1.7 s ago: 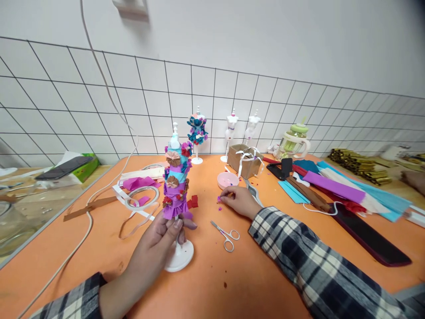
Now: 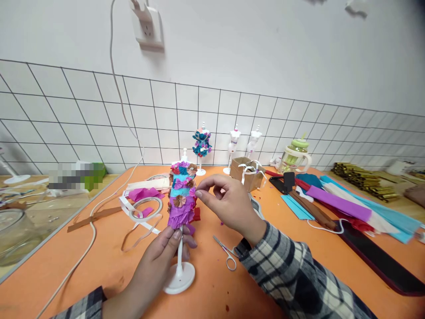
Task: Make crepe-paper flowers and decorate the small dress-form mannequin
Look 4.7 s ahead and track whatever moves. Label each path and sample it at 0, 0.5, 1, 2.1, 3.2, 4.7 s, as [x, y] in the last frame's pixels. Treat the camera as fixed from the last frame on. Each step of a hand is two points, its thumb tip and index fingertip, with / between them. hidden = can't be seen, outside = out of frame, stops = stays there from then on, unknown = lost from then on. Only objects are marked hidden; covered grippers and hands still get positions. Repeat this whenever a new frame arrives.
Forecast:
tiny purple paper flower: [194, 194] [175, 217] [178, 216] hidden hidden hidden
left hand: [186, 230]/[189, 235] [187, 228]/[186, 240] [187, 229]/[189, 237] [185, 231]/[186, 239] [175, 226]/[178, 228] [211, 186]/[213, 187]
right hand: [198, 192]/[197, 193] [179, 218]/[175, 217] [182, 213]/[179, 213] [179, 222]/[174, 217] [229, 213]/[219, 211] [227, 247]/[221, 243]

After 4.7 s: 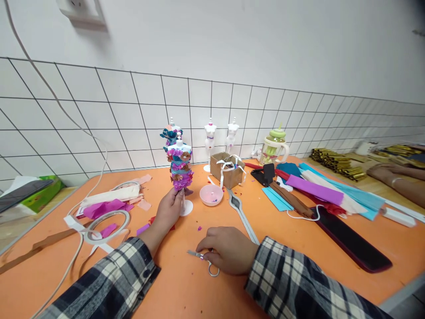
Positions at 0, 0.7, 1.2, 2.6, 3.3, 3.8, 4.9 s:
left hand: [184, 190]/[189, 191] [184, 191]/[189, 192] [170, 199]/[168, 182] [143, 247]/[136, 263] [169, 248]/[165, 259] [169, 258]/[169, 263] [161, 255]/[158, 264]
right hand: [203, 258]/[199, 253] [203, 254]/[198, 248] [207, 240]/[199, 239] [213, 225]/[208, 227] [172, 251]/[165, 224] [171, 267]/[165, 252] [183, 242]/[182, 242]

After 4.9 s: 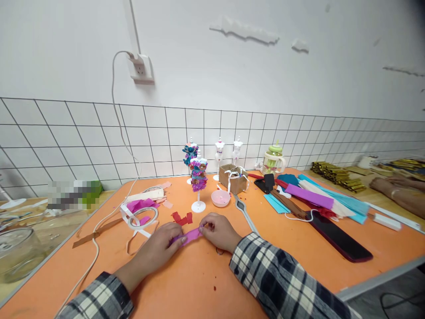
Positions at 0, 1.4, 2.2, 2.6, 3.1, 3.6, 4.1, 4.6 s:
left hand: [187, 235]/[183, 244] [179, 224]/[172, 239] [179, 226]/[175, 210] [191, 234]/[183, 215] [183, 262]/[201, 243] [193, 255]/[195, 254] [187, 237]/[186, 241] [191, 254]/[196, 245]
right hand: [201, 230]/[200, 230] [217, 239]/[215, 231] [211, 234]/[205, 225] [188, 263]/[183, 239] [203, 248]/[195, 233] [199, 257]/[195, 240] [201, 239]/[198, 240] [200, 248]/[198, 246]

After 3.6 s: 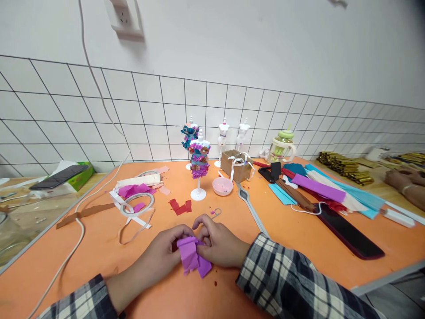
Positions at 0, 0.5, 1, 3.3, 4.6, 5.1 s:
left hand: [192, 249]/[194, 247] [184, 229]/[184, 233] [189, 247]/[194, 237] [137, 202]/[133, 206] [170, 224]/[172, 220] [181, 223]/[183, 211]
right hand: [198, 249]/[194, 232] [200, 230]/[197, 231] [199, 239]/[196, 237] [199, 243]/[193, 238] [205, 246]/[201, 236] [199, 255]/[192, 244]

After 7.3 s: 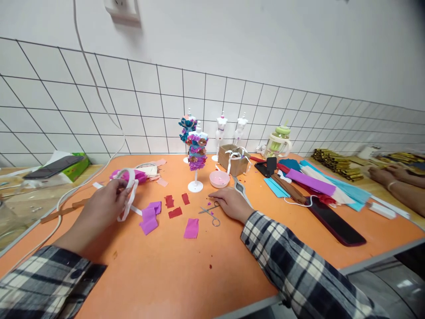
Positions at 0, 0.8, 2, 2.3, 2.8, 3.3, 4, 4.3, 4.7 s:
left hand: [130, 188]/[128, 188] [119, 184]/[111, 170] [138, 187]/[135, 178] [139, 188]/[136, 178] [139, 191]/[137, 185] [175, 226]/[178, 214] [180, 226]/[182, 195] [182, 224]/[186, 195] [181, 226]/[190, 200]
right hand: [216, 198]/[210, 197] [212, 212]/[210, 215] [245, 159]/[243, 159] [245, 161]/[241, 156] [241, 166]/[239, 156] [186, 226]/[182, 220] [184, 223]/[185, 221] [187, 223]/[184, 225] [190, 220]/[189, 221]

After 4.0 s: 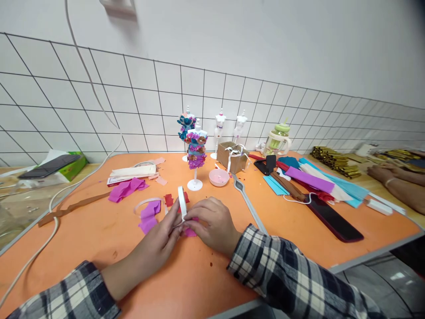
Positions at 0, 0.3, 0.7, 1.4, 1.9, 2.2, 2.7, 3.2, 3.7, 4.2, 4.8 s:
left hand: [180, 225]/[181, 195] [182, 223]/[186, 195] [181, 225]/[190, 199] [182, 222]/[189, 214] [176, 219]/[186, 209] [177, 220]/[186, 212] [171, 219]/[186, 212] [172, 221]/[187, 214] [160, 232]/[179, 226] [171, 226]/[185, 222] [172, 224]/[186, 221]
right hand: [184, 222]/[185, 220] [187, 222]/[184, 225] [190, 219]/[189, 220] [199, 212]/[198, 215] [195, 209]/[193, 215] [191, 220]/[185, 215] [199, 209]/[202, 223] [193, 220]/[189, 220] [200, 225]/[200, 232] [190, 226]/[184, 216] [191, 224]/[187, 223]

